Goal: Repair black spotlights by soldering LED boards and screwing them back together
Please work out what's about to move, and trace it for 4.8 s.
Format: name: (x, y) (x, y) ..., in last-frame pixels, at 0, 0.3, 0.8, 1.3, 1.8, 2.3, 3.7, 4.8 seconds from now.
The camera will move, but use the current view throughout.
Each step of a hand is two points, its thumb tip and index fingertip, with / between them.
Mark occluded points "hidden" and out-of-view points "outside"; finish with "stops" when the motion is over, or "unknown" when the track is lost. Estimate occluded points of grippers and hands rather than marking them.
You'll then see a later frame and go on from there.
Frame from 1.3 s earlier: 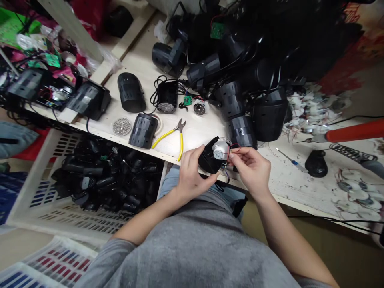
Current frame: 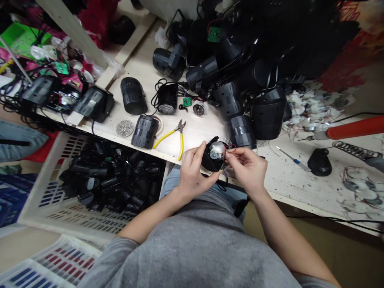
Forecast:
open black spotlight housing with cable: (211, 158) (212, 158) (212, 156) (213, 149) (212, 149) (211, 149) (209, 144) (208, 146)
small motor and circuit board assembly with wires: (218, 151) (217, 151) (216, 151) (214, 151) (213, 154) (213, 153) (209, 150) (209, 150)
left hand: (219, 167)/(207, 140) (223, 169)/(208, 141) (226, 172)/(208, 143) (219, 170)/(204, 151) (209, 144)/(207, 148) (205, 143)/(204, 150) (202, 164)/(204, 163) (206, 164)/(210, 160)
right hand: (227, 153)/(227, 152) (227, 153)/(227, 153) (227, 152)/(226, 156) (224, 151)/(221, 158) (222, 154)/(215, 155) (227, 162)/(225, 159) (212, 159)/(206, 160) (214, 172)/(221, 168)

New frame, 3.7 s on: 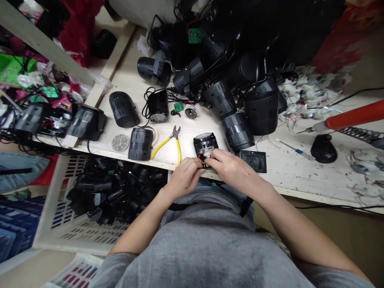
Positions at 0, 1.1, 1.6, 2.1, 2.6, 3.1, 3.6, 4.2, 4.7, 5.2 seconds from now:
left hand: (202, 169)/(204, 168) (206, 168)/(210, 164) (207, 171)/(214, 170) (208, 171)/(216, 164) stops
right hand: (211, 163)/(206, 164) (215, 175)/(222, 171) (227, 168)/(225, 168) (226, 165)/(227, 171) (223, 167)/(221, 170) (223, 165)/(222, 168) (222, 173)/(218, 173) (220, 177)/(215, 167) (208, 160)/(201, 159) (221, 156)/(214, 151)

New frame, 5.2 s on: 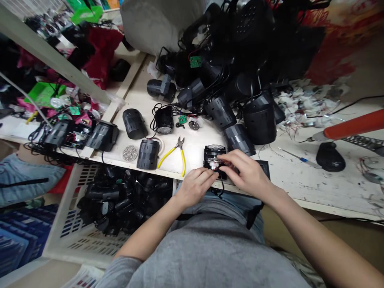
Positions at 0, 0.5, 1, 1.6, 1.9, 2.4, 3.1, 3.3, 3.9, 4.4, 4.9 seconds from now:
open black spotlight housing with cable: (215, 158) (212, 157) (213, 158) (212, 159) (211, 160) (208, 166) (211, 167) (209, 168) (204, 171) (204, 171) (202, 166)
black spotlight cover shell: (148, 154) (148, 154) (148, 154) (148, 154) (148, 154) (150, 153) (140, 156) (119, 153) (203, 157) (227, 155) (220, 157)
left hand: (208, 180)/(218, 174) (209, 180)/(218, 176) (207, 180)/(220, 170) (207, 177)/(217, 172) (207, 178)/(216, 172) (163, 163)/(144, 151) (140, 163)/(116, 154) (128, 162)/(97, 152) (211, 174)/(195, 158) (213, 180)/(194, 147) (218, 182)/(205, 141)
right hand: (222, 165)/(216, 161) (217, 173)/(211, 171) (227, 172)/(219, 169) (219, 160)/(215, 162) (219, 160)/(215, 163) (218, 165)/(213, 166) (223, 162)/(218, 161) (219, 165)/(214, 164) (197, 181)/(206, 144) (231, 174)/(227, 141) (222, 176)/(217, 150)

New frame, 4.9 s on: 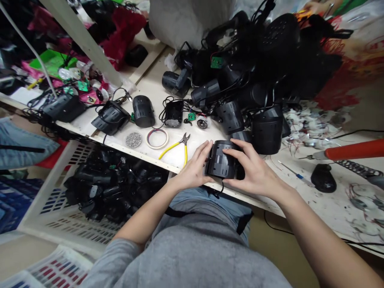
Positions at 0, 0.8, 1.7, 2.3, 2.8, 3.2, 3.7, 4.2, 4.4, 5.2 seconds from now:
open black spotlight housing with cable: (210, 162) (209, 165) (208, 164) (216, 176) (220, 182) (222, 186) (194, 158) (184, 155) (110, 153) (81, 115)
black spotlight cover shell: (223, 159) (221, 162) (219, 162) (209, 173) (214, 181) (216, 183) (190, 154) (182, 152) (112, 149) (80, 112)
left hand: (217, 183)/(212, 141) (217, 181)/(222, 141) (215, 182)/(216, 139) (217, 192)/(196, 146) (221, 201)/(212, 170) (225, 201)/(217, 170) (188, 157)/(196, 152) (181, 157)/(189, 152) (106, 160)/(113, 149) (84, 113)/(68, 112)
right hand: (223, 177)/(223, 151) (220, 179)/(222, 154) (218, 179)/(218, 155) (212, 183)/(223, 152) (210, 188)/(220, 163) (211, 176)/(213, 168) (217, 174)/(206, 176) (191, 181)/(196, 171) (198, 184)/(197, 182) (201, 177)/(200, 181)

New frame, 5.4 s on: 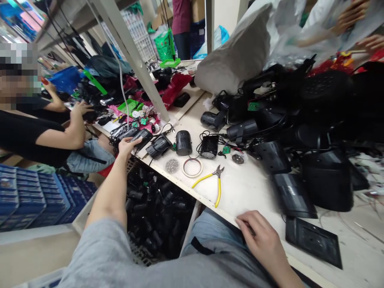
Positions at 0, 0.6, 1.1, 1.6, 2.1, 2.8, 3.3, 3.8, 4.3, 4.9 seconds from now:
closed black spotlight with power cord: (184, 142) (184, 142) (184, 142) (179, 124) (179, 108) (254, 205) (252, 194) (261, 198) (260, 202) (256, 207)
left hand: (143, 139)/(134, 138) (148, 137)/(142, 133) (195, 144)/(183, 127) (181, 111)/(180, 113) (168, 90)/(181, 96) (270, 230)/(253, 187) (261, 215)/(250, 179) (269, 219)/(262, 183) (273, 228)/(257, 186) (263, 228)/(250, 194)
right hand: (240, 218)/(238, 222) (242, 219)/(240, 224) (244, 221)/(242, 227) (244, 222)/(242, 227) (244, 222)/(242, 228) (295, 238)/(275, 216) (277, 247)/(256, 232) (260, 261)/(248, 247) (270, 259)/(261, 250) (269, 247)/(262, 253)

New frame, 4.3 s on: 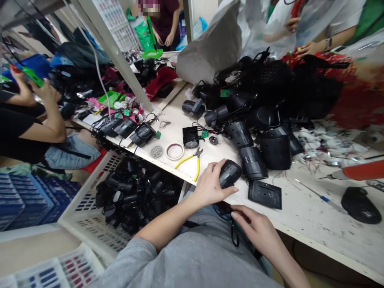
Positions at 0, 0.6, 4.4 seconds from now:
left hand: (236, 190)/(225, 160) (228, 190)/(217, 164) unknown
right hand: (232, 212)/(229, 209) (232, 204)/(230, 212) unknown

